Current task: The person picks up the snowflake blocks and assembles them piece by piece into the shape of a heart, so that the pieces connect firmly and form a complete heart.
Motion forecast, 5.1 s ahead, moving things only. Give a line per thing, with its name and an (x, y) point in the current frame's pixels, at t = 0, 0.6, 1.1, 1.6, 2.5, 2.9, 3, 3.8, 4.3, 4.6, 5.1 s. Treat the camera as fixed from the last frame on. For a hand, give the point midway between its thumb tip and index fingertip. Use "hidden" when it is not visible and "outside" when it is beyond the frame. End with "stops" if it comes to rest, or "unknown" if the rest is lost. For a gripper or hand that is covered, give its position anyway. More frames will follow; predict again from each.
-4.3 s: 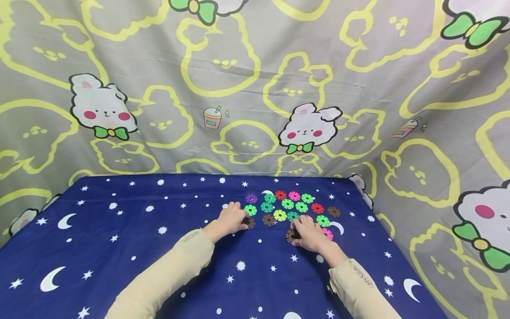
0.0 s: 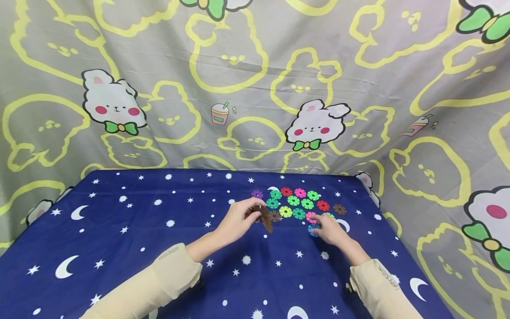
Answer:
brown snowflake block: (261, 212) (260, 212) (261, 215) (266, 218) (264, 222) (265, 219) (265, 216) (262, 206) (266, 207) (272, 217) (269, 219)
brown snowflake block: (267, 222) (265, 224) (265, 227) (270, 228) (269, 227) (268, 226) (268, 226) (274, 215) (276, 212) (281, 215) (278, 219)
blue snowflake block: (312, 229) (308, 227) (288, 218) (283, 216) (273, 221) (277, 219) (276, 215) (269, 199) (263, 198) (265, 207) (262, 222)
left hand: (264, 211) (263, 213) (266, 216) (270, 218) (264, 225) (269, 223) (269, 218) (263, 207) (261, 207) (265, 206) (281, 220)
right hand: (312, 227) (313, 230) (290, 215) (284, 214) (273, 219) (279, 216) (281, 213) (274, 218) (284, 211) (287, 213) (281, 217)

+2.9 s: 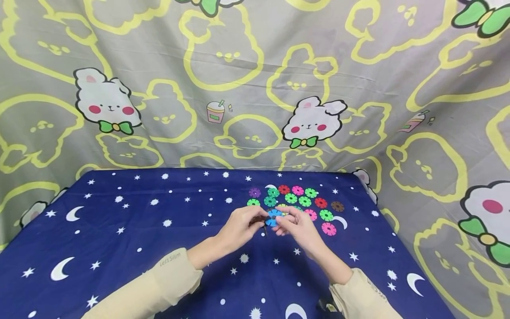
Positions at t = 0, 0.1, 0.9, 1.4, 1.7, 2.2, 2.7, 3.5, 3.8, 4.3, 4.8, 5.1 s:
brown snowflake block: (262, 218) (262, 214) (258, 204) (262, 205) (268, 216) (266, 218) hidden hidden hidden hidden hidden hidden
brown snowflake block: (265, 225) (265, 225) (271, 213) (273, 210) (278, 213) (274, 217) (267, 216) (263, 217) (265, 217) (269, 219) stops
blue snowflake block: (273, 217) (273, 213) (265, 197) (259, 196) (261, 206) (258, 220) hidden hidden hidden hidden hidden hidden
pink snowflake block: (328, 229) (328, 229) (328, 229) (328, 229) (328, 229) (328, 229) (329, 231) (329, 235) (309, 216) (291, 217) (286, 221) (286, 221)
left hand: (266, 221) (265, 216) (260, 206) (257, 206) (262, 205) (278, 218) (271, 219) (268, 221) (271, 221) (274, 223) stops
right hand: (276, 215) (278, 211) (271, 216) (281, 209) (283, 211) (278, 215) (301, 204) (330, 236) (312, 216) (291, 212) (286, 215) (286, 215)

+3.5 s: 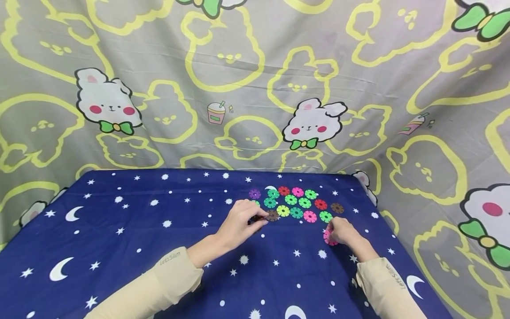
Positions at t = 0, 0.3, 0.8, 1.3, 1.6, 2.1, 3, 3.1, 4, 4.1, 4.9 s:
brown snowflake block: (264, 218) (266, 218) (269, 220) (271, 222) (272, 221) (271, 221) (273, 218) (272, 218) (261, 227) (262, 226) (256, 226)
pink snowflake block: (329, 237) (309, 218) (291, 218) (286, 222) (286, 222) (283, 221) (287, 215) (286, 213) (271, 216) (270, 215) (264, 214)
left hand: (269, 222) (271, 222) (274, 224) (277, 227) (277, 225) (276, 223) (279, 222) (279, 222) (271, 210) (269, 210) (265, 210)
right hand: (330, 238) (312, 218) (292, 214) (286, 216) (286, 216) (284, 216) (286, 211) (286, 210) (275, 214) (276, 212) (273, 231)

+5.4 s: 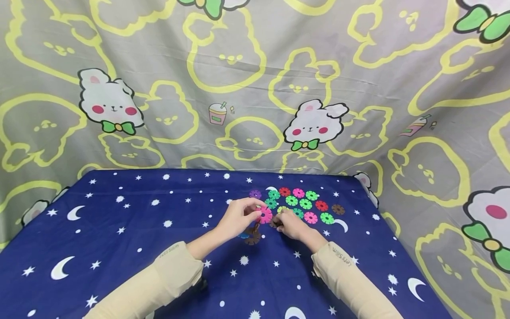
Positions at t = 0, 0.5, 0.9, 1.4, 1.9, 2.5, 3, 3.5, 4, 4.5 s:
brown snowflake block: (253, 237) (253, 237) (254, 230) (260, 228) (265, 226) (268, 225) (266, 225) (263, 231) (255, 235) (258, 235)
brown snowflake block: (257, 227) (257, 226) (256, 220) (262, 220) (264, 218) (266, 216) (263, 216) hidden hidden hidden
blue snowflake block: (245, 235) (244, 235) (245, 229) (251, 230) (254, 229) (258, 229) (254, 227) (252, 235) (242, 238) (245, 239)
pink snowflake block: (264, 214) (264, 215) (261, 208) (266, 209) (268, 206) (269, 204) (265, 205) (259, 213) (254, 214) (255, 216)
brown snowflake block: (275, 222) (279, 223) (277, 212) (278, 211) (280, 207) (280, 206) (277, 206) (270, 213) stops
left hand: (264, 212) (265, 210) (262, 205) (265, 207) (266, 204) (267, 204) (262, 205) (275, 213) (270, 216) (271, 220)
right hand: (275, 229) (277, 227) (279, 208) (279, 207) (283, 205) (283, 202) (282, 202) (276, 211) (291, 204) (287, 212)

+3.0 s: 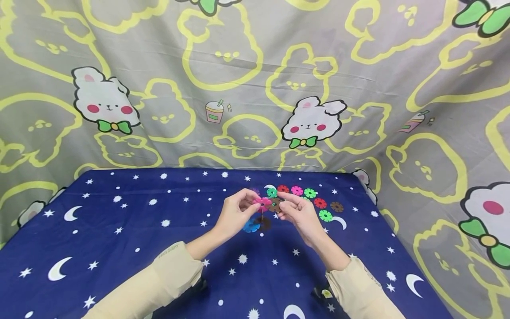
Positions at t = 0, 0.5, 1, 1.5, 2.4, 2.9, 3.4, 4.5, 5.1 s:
brown snowflake block: (264, 224) (261, 230) (253, 234) (256, 234) (250, 230) (250, 234) (252, 236) (260, 236) (259, 244)
brown snowflake block: (261, 215) hidden hidden hidden hidden hidden hidden (256, 225) (251, 234)
blue snowflake block: (252, 226) (250, 234) (240, 237) (243, 238) (238, 234) (237, 238) (239, 239) (249, 241) (248, 253)
pink snowflake block: (263, 204) (257, 212) (251, 213) (253, 215) (248, 210) (250, 210) (250, 211) (249, 207) (246, 225)
brown snowflake block: (275, 205) (268, 212) (264, 213) (266, 215) (261, 210) (262, 210) (262, 211) (260, 207) (255, 213)
yellow-green snowflake block: (281, 209) (281, 209) (281, 209) (282, 209) (277, 208) (275, 208) (276, 210) (274, 203) (267, 209)
left hand: (260, 203) (273, 211) (268, 215) (269, 219) (265, 211) (265, 213) (267, 213) (265, 205) (266, 203)
right hand: (280, 200) (274, 209) (289, 202) (285, 210) (279, 209) (277, 208) (280, 209) (278, 202) (272, 208)

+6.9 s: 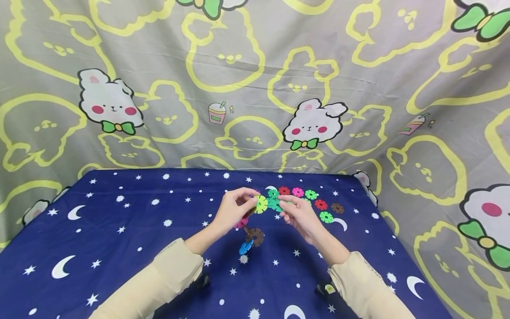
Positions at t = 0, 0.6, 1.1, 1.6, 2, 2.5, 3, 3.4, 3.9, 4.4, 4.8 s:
brown snowflake block: (256, 237) (257, 234) (258, 236) (259, 237) (263, 236) (269, 237) (261, 238) (259, 240) stops
brown snowflake block: (248, 230) (249, 229) (249, 230) (251, 232) (254, 231) (259, 234) (251, 236) (248, 236) stops
blue snowflake block: (245, 247) (247, 243) (248, 246) (250, 247) (255, 247) (264, 246) (256, 248) (253, 249) stops
pink snowflake block: (242, 222) (245, 222) (242, 222) (245, 225) (246, 224) (248, 231) (239, 233) (238, 234) hidden hidden hidden
yellow-green snowflake block: (261, 204) (262, 205) (260, 204) (263, 207) (263, 205) (255, 211) stops
teal snowflake block: (275, 204) (273, 205) (273, 203) (271, 206) (272, 203) (268, 209) (264, 209) (263, 209) (264, 211) stops
pink snowflake block: (311, 217) (311, 217) hidden hidden hidden hidden hidden (306, 225) (307, 227) (285, 209) (279, 212)
left hand: (259, 199) (260, 200) (259, 199) (261, 202) (260, 201) (269, 208) (269, 212) (267, 213) stops
right hand: (279, 202) (276, 202) (276, 203) (276, 207) (277, 201) (272, 206) (294, 208) (310, 222) (312, 226) (289, 207) (282, 210)

